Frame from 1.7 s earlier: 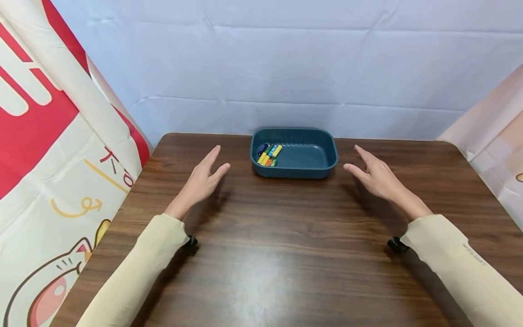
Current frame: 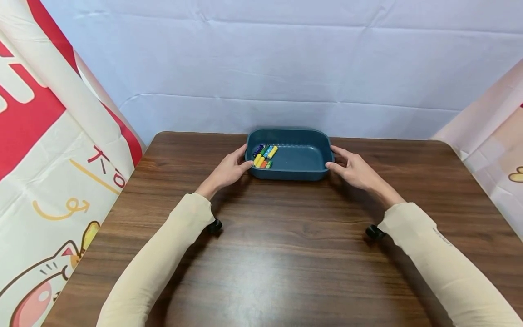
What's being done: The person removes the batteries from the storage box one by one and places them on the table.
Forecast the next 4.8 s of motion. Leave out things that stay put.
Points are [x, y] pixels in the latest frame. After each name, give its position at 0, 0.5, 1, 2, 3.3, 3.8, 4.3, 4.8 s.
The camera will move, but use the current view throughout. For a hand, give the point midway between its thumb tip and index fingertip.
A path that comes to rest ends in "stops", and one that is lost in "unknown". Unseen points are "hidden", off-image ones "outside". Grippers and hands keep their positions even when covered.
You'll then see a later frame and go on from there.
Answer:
dark teal storage box: [290, 154] [288, 162] [286, 167] [271, 188] [241, 209] stops
left hand: [256, 152] [254, 158] [252, 165] [234, 190] [200, 215] [196, 217] stops
right hand: [334, 154] [334, 161] [334, 169] [322, 193] [294, 216] [291, 214] [266, 194] [245, 197]

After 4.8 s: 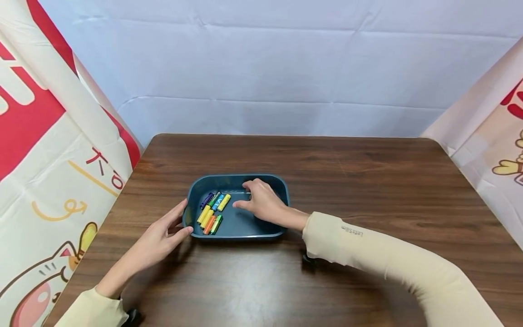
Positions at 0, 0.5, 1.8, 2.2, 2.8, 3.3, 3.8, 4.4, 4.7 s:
yellow battery: [224, 203] [224, 203] [224, 201] [224, 200] [225, 190] [286, 160] [312, 194] [311, 202] [310, 202]
right hand: [244, 195] [235, 198] [229, 205] [230, 202] [230, 190] [290, 166] [317, 197] [316, 203] [316, 203]

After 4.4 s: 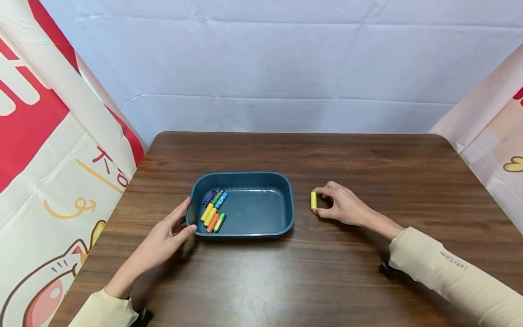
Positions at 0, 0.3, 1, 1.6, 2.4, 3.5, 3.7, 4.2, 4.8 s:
green and black battery: [220, 223] [220, 223] [220, 223] [220, 223] [220, 223] [221, 220] [224, 217] [224, 213] [227, 213]
right hand: [319, 201] [319, 201] [320, 200] [321, 201] [250, 200] [225, 221] [226, 219] [227, 213] [230, 214]

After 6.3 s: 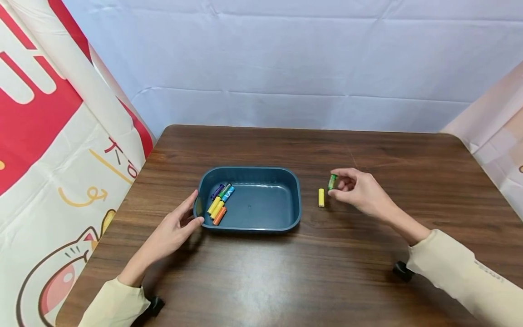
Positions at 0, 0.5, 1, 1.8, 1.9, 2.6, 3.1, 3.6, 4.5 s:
green and black battery: [333, 182] [330, 199] stops
right hand: [335, 182] [334, 199] [335, 198] [338, 197] [337, 195] [253, 199] [232, 215] [227, 220] [227, 219]

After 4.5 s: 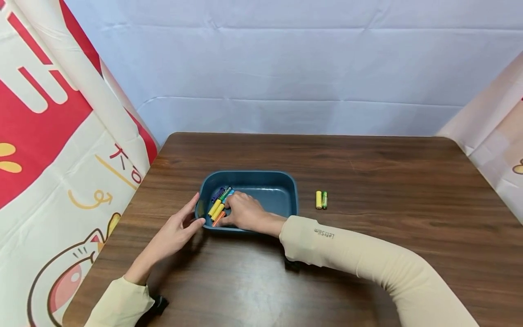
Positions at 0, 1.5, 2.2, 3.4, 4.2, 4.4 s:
orange battery: [219, 219] [216, 222] [218, 221] [215, 218] [270, 182] [308, 178]
right hand: [227, 220] [222, 222] [226, 227] [220, 221] [277, 185] [315, 179]

